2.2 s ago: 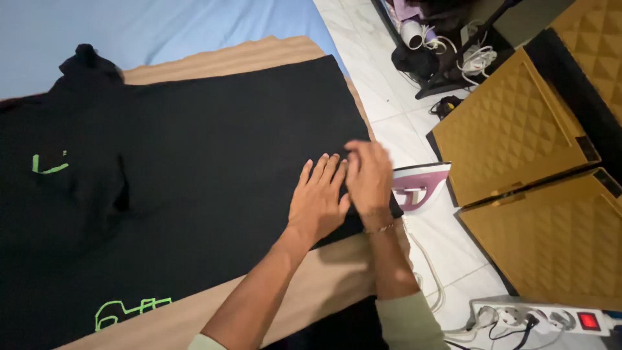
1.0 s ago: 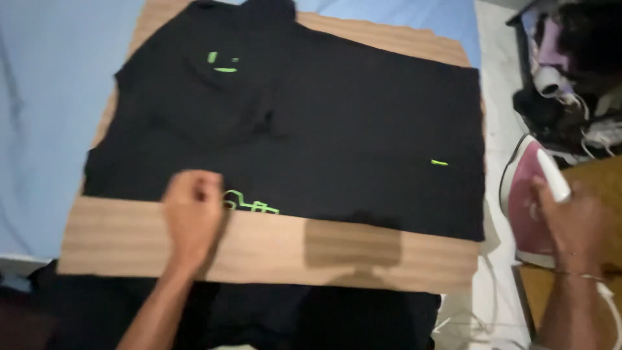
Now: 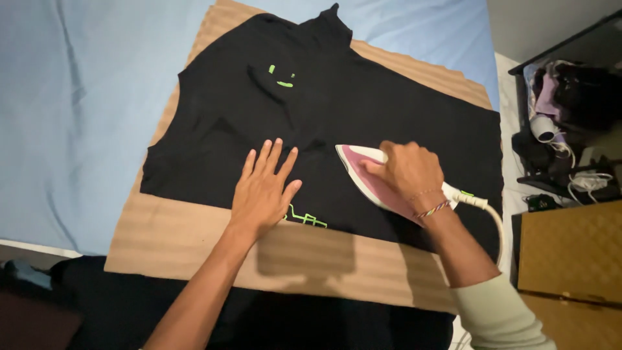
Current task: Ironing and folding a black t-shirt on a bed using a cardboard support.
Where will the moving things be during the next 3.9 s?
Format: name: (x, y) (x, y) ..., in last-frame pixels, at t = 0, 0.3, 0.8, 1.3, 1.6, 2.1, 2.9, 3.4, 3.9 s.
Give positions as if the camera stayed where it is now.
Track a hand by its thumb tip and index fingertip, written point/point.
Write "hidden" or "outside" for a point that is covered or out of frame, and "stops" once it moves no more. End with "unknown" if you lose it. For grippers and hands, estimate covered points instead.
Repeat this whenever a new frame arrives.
pink and white iron: (394, 183) (389, 184) (395, 184) (262, 196) (238, 189) (204, 193) (247, 197) (379, 198) (430, 230)
left hand: (299, 181)/(293, 148) (300, 183)/(294, 149) (280, 190)/(278, 159) (161, 208)/(143, 206) (148, 205)/(146, 214) (111, 209)/(111, 215) (121, 209)/(120, 214) (238, 190)/(211, 160) (238, 189)/(213, 161)
right hand: (362, 165)/(384, 159) (354, 179)/(374, 168) (363, 169)/(381, 159) (225, 197)/(247, 176) (203, 187)/(227, 167) (166, 198)/(184, 180) (211, 190)/(228, 170) (345, 182)/(366, 173) (391, 222)/(409, 208)

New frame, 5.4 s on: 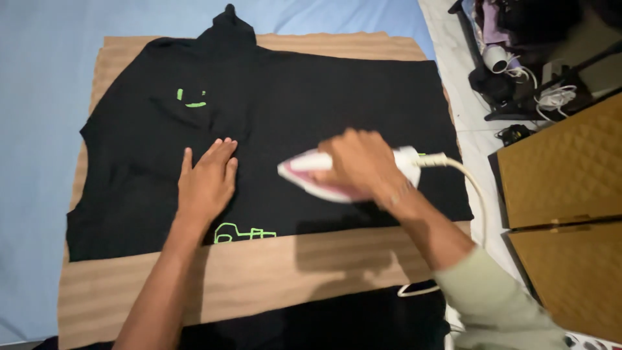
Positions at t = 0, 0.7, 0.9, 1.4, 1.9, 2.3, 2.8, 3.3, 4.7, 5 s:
pink and white iron: (348, 175) (432, 220) (475, 203) (504, 187) (503, 194) (499, 220) (516, 208) (499, 200) (478, 192) (478, 192)
left hand: (234, 158)/(234, 142) (321, 193)/(305, 161) (320, 191)/(304, 159) (345, 185)/(329, 153) (393, 190)/(379, 157) (393, 191)/(379, 156) (461, 262)/(469, 217) (437, 254)/(457, 227) (133, 138)/(195, 152) (142, 116)/(172, 134)
right hand: (314, 177)/(324, 161) (393, 223)/(403, 206) (430, 187)/(448, 184) (474, 161)/(498, 162) (491, 162)/(511, 161) (465, 194)/(485, 194) (513, 188)/(522, 201) (497, 207)/(498, 207) (228, 176)/(215, 173) (266, 194)/(247, 199)

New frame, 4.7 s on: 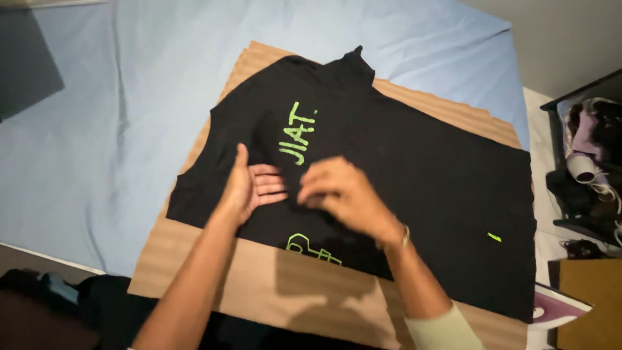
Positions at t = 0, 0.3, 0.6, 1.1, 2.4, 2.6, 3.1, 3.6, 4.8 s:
left hand: (240, 145)/(278, 171) (258, 131)/(268, 151) (257, 133)/(260, 145) (255, 133)/(250, 143) (263, 183)/(260, 151) (261, 182)/(257, 150) (286, 192)/(286, 160) (289, 192)/(288, 161) (296, 69)/(304, 57)
right hand: (313, 204)/(305, 197) (335, 230)/(318, 229) (342, 198)/(333, 195) (330, 181)/(335, 176) (326, 187)/(342, 165) (341, 182)/(347, 161) (304, 205)/(311, 187) (383, 172)/(382, 184) (522, 170)/(528, 169)

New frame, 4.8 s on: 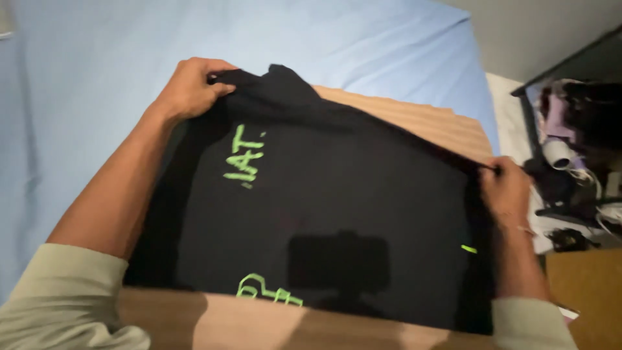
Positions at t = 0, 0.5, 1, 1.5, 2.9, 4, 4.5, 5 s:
black t-shirt with green print: (311, 199) (307, 229) (299, 229) (301, 239) (295, 233) (303, 237) (298, 236) (311, 242)
left hand: (231, 88)/(239, 75) (179, 203)/(180, 187) (122, 158)/(134, 158) (160, 150)/(141, 164) (162, 134)/(145, 151) (154, 125)/(140, 123) (283, 234)/(311, 206) (319, 201)/(320, 182)
right hand: (485, 167)/(491, 166) (472, 221)/(467, 215) (439, 206)/(439, 198) (237, 147)/(247, 155) (497, 204)/(498, 215) (507, 206)/(534, 210) (354, 237)/(341, 223) (436, 212)/(453, 204)

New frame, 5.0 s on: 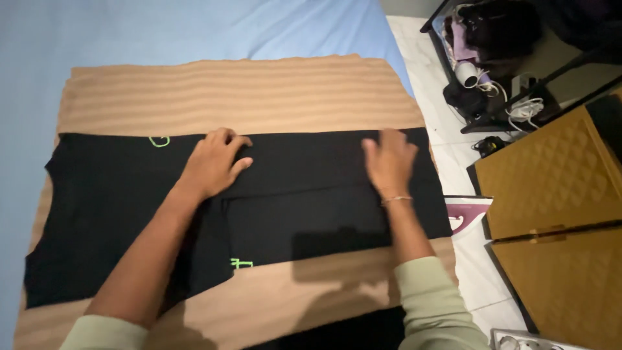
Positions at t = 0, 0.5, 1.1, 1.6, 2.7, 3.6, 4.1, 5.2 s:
pink and white iron: (465, 212) (465, 212) (465, 212) (465, 212) (465, 212) (465, 212) (468, 216) (221, 156)
left hand: (249, 161)/(246, 143) (250, 163)/(240, 133) (118, 162)/(107, 138) (97, 152)/(73, 131) (346, 164)/(344, 137) (404, 167)/(403, 139) (457, 212)/(452, 174) (119, 202)/(103, 212)
right hand: (366, 142)/(381, 131) (394, 138)/(411, 126) (358, 138)/(370, 121) (340, 146)/(352, 125) (409, 136)/(417, 125) (404, 156)/(435, 144) (468, 222)/(494, 224) (177, 145)/(198, 127)

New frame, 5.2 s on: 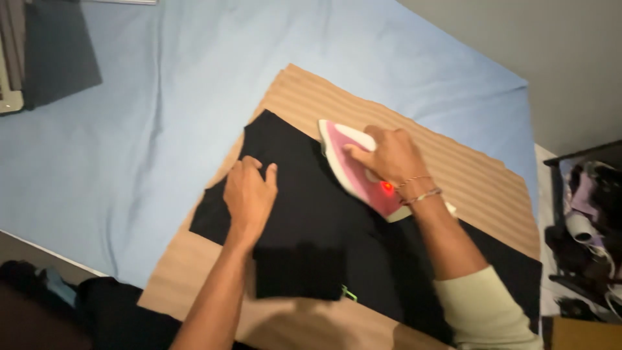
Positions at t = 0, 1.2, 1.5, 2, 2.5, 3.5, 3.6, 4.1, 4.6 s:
pink and white iron: (369, 173) (324, 141) (315, 137) (322, 153) (385, 198) (400, 229) (401, 237) (450, 247) (464, 260)
left hand: (273, 166)/(258, 167) (260, 168)/(248, 170) (260, 169)/(248, 171) (260, 170)/(247, 172) (302, 147)/(277, 117) (297, 149)/(270, 121) (296, 149)/(269, 121) (344, 173)/(324, 147) (391, 200)/(375, 171)
right hand: (345, 148)/(361, 143) (291, 134)/(304, 114) (283, 130)/(302, 115) (292, 148)/(308, 130) (353, 187)/(368, 169) (372, 209)/(390, 203) (372, 221)/(389, 213) (425, 210)/(450, 215) (443, 229)/(463, 228)

